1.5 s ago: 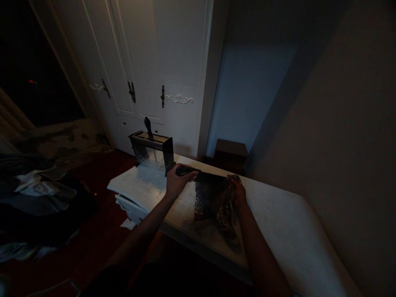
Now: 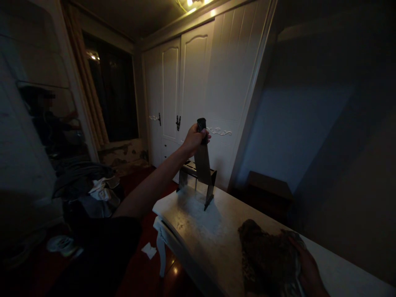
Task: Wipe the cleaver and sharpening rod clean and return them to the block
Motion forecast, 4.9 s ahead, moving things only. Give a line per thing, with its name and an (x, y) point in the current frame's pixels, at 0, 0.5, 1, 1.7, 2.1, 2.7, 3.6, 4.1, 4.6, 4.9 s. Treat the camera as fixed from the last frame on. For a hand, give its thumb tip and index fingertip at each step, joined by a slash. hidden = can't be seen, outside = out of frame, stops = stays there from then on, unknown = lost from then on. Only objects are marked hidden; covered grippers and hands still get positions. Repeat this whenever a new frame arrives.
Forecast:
black-handled cleaver: (202, 157) (201, 148) (202, 151) (205, 153) (205, 154) (205, 160) (203, 175) (203, 177) stops
brown patterned cloth: (269, 260) (270, 261) (272, 263) (272, 266) (271, 266) (271, 266) (272, 270) stops
left hand: (206, 131)/(205, 128) (207, 121)/(206, 120) (211, 126)/(210, 123) (213, 128)/(213, 126) (215, 130)/(214, 127) (214, 140)/(212, 136) (212, 163)/(208, 159) (211, 166)/(207, 161) (213, 167)/(210, 162) (211, 171)/(209, 163)

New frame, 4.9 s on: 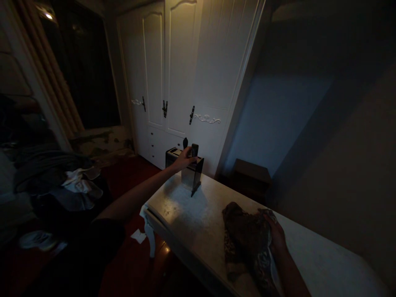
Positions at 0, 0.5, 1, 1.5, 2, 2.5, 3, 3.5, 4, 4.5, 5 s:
black-handled sharpening rod: (186, 145) (186, 145) (186, 145) (184, 154) (186, 133) (195, 126) (255, 185) (269, 203) (270, 221) (284, 233) (289, 239)
left hand: (197, 159)/(195, 151) (184, 150)/(182, 145) (187, 149)/(184, 148) (187, 146)/(184, 146) (189, 123)/(185, 122) (203, 107)/(196, 104) (259, 168)/(250, 162) (255, 192)/(247, 189) (249, 213)/(244, 211) (259, 229)/(255, 222) (267, 226)/(260, 231)

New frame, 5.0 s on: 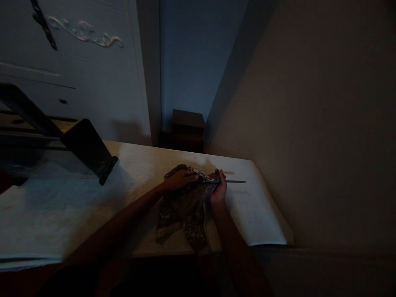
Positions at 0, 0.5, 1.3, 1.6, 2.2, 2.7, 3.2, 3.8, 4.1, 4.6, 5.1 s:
black-handled sharpening rod: (215, 181) (217, 182) (209, 183) (209, 182) (196, 179) (194, 177) stops
brown patterned cloth: (186, 204) (186, 209) (188, 205) (191, 205) (193, 200) (194, 199) (194, 199) (195, 199) (195, 198) (195, 198) (187, 202)
left hand: (199, 178)/(194, 183) (197, 182)/(195, 185) (193, 183)/(194, 183) (193, 184)/(191, 182) (179, 178)/(178, 172) (178, 173)/(174, 173) (172, 172)/(172, 167) (173, 171)/(171, 169) (167, 169)/(171, 164) (172, 168)/(173, 159) (177, 169)/(176, 169)
right hand: (220, 170)/(217, 172) (217, 168)/(219, 182) (220, 170)/(221, 183) (223, 170)/(224, 183) (226, 172)/(227, 185) (229, 173)/(230, 184) unknown

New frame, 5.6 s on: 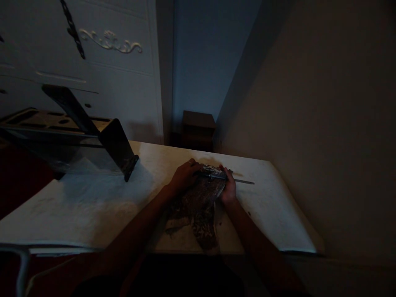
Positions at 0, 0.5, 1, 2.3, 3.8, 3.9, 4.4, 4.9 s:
black-handled sharpening rod: (223, 178) (224, 170) (225, 166) (209, 161) (232, 176) (229, 169) (234, 151) (230, 152)
brown patterned cloth: (198, 205) (198, 204) (198, 207) (196, 209) (194, 213) (195, 212) (205, 208) (205, 212)
left hand: (197, 174)/(204, 167) (203, 176)/(199, 171) (204, 173)/(201, 170) (197, 170)/(198, 167) (198, 172)/(201, 169) (199, 171)/(199, 167) (209, 176)/(208, 171) (207, 178)/(204, 171)
right hand: (224, 168)/(221, 167) (219, 169)/(217, 166) (216, 173)/(213, 170) (212, 174)/(208, 172) (210, 176)/(208, 173) (212, 172)/(210, 170) (226, 163)/(214, 166) (211, 176)/(209, 169)

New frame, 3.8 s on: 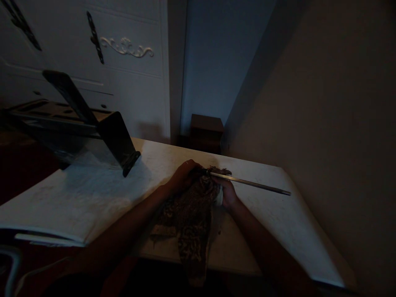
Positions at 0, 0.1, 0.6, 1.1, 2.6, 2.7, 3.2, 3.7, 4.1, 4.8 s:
black-handled sharpening rod: (235, 180) (233, 171) (238, 151) (233, 152) (243, 156) (243, 157) (245, 159) (241, 157) (238, 156) (235, 160)
brown patterned cloth: (191, 217) (191, 216) (203, 213) (201, 217) (207, 217) (206, 217) (205, 217) (203, 219) stops
left hand: (198, 173)/(202, 169) (199, 172)/(200, 168) (209, 177)/(209, 172) (207, 179)/(205, 172) (210, 189)/(208, 186) (210, 189)/(208, 186) (212, 187)/(206, 180) (213, 184)/(207, 175) (211, 187)/(206, 176) (210, 188)/(206, 178)
right hand: (210, 178)/(208, 174) (213, 174)/(211, 171) (230, 165)/(216, 168) (211, 177)/(209, 170) (223, 167)/(221, 172) (223, 167)/(221, 170) (224, 167)/(220, 170) (218, 171)/(216, 166) (214, 172)/(212, 168) (213, 171)/(211, 169)

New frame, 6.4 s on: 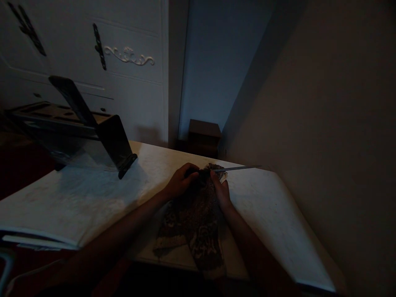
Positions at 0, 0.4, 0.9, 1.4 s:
black-handled sharpening rod: (224, 170) (219, 172) (201, 161) (190, 159)
left hand: (198, 173)/(198, 170) (193, 168)/(192, 163) (175, 150)/(172, 146) (160, 142)/(160, 138)
right hand: (213, 171)/(210, 171) (220, 169)/(216, 169) (224, 169)/(218, 168) (218, 171)/(216, 173)

